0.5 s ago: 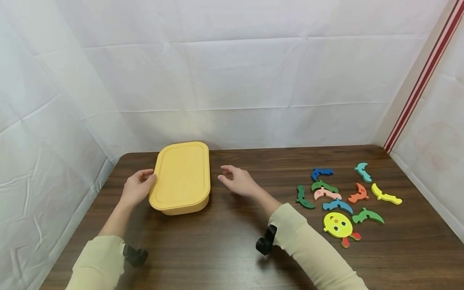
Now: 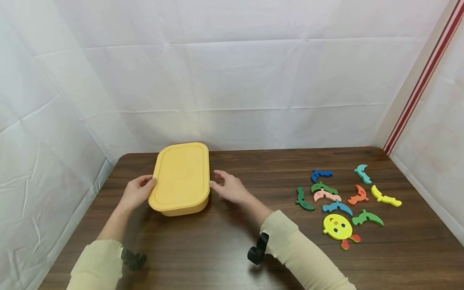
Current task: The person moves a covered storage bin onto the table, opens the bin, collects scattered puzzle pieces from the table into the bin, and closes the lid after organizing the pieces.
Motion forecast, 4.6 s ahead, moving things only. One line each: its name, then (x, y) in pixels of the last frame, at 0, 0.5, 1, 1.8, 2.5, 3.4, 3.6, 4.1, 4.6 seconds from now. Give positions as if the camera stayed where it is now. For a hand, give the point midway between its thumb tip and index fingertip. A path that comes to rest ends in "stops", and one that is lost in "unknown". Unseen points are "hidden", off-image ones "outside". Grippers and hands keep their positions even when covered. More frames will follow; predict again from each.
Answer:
yellow plastic storage bin: (183, 209) (182, 210) (182, 211) (186, 213) (193, 214) (203, 215) (206, 216) (214, 216) (224, 218)
yellow plastic lid: (181, 176) (181, 176) (181, 176) (185, 177) (192, 179) (203, 180) (206, 180) (214, 181) (224, 182)
left hand: (155, 175) (155, 176) (155, 177) (160, 177) (166, 179) (177, 180) (179, 181) (188, 181) (197, 182)
right hand: (208, 175) (202, 177) (203, 179) (206, 182) (213, 180) (223, 182) (225, 182) (234, 184) (244, 185)

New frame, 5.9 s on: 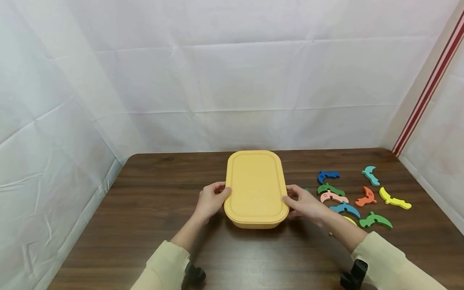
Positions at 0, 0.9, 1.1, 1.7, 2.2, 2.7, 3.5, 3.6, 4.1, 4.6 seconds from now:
left hand: (227, 184) (225, 181) (227, 185) (236, 202) (239, 212) (240, 211) (240, 210) (240, 210) (240, 207) (239, 204)
right hand: (275, 189) (278, 188) (279, 187) (272, 199) (267, 211) (267, 211) (267, 211) (267, 211) (268, 207) (269, 203)

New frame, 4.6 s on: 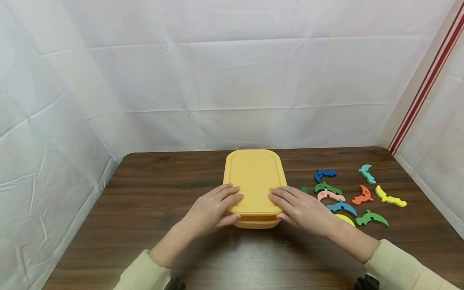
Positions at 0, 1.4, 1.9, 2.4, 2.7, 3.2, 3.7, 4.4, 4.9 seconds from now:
left hand: (237, 203) (217, 175) (221, 175) stops
right hand: (266, 202) (267, 197) (267, 197) (267, 198) (267, 199) (267, 194) (272, 177) (280, 169) (277, 173)

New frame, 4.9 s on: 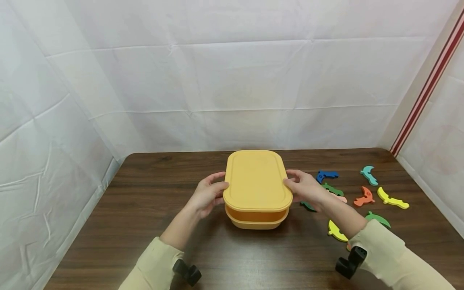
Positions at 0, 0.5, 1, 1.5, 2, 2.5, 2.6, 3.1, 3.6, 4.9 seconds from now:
yellow plastic lid: (257, 180) (257, 181) (253, 179) (246, 177) (234, 175) (223, 170) (219, 170) (204, 173) (192, 177) (171, 193)
left hand: (224, 177) (225, 178) (222, 177) (215, 175) (203, 173) (192, 171) (189, 171) (175, 174) (163, 179) (144, 193)
right hand: (278, 173) (278, 175) (275, 174) (268, 172) (256, 169) (245, 164) (242, 164) (228, 167) (217, 170) (200, 187)

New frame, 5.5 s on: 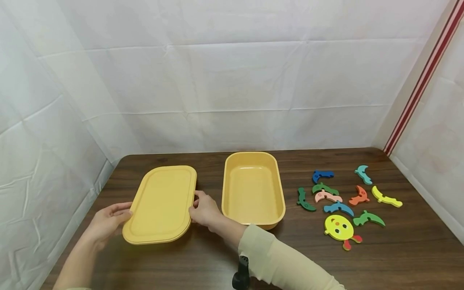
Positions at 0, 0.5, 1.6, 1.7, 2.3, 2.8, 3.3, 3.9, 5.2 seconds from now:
yellow plastic lid: (162, 204) (161, 209) stops
left hand: (135, 204) (133, 210) (132, 215) (132, 216) (131, 214) (131, 204) (142, 196) (166, 191) (204, 183)
right hand: (191, 196) (188, 205) (187, 209) (187, 209) (184, 209) (182, 208) (182, 207) (190, 209) (239, 198)

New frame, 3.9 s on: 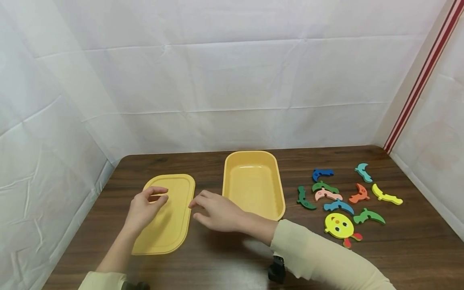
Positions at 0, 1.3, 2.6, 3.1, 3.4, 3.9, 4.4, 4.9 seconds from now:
dark green curved puzzle piece: (303, 199) (303, 199) (303, 199) (303, 199) (300, 193) (298, 193) (296, 192) (293, 191)
left hand: (166, 191) (204, 182) (222, 182) stops
right hand: (190, 208) (239, 197) (283, 183) (289, 189) (291, 191) (288, 191) stops

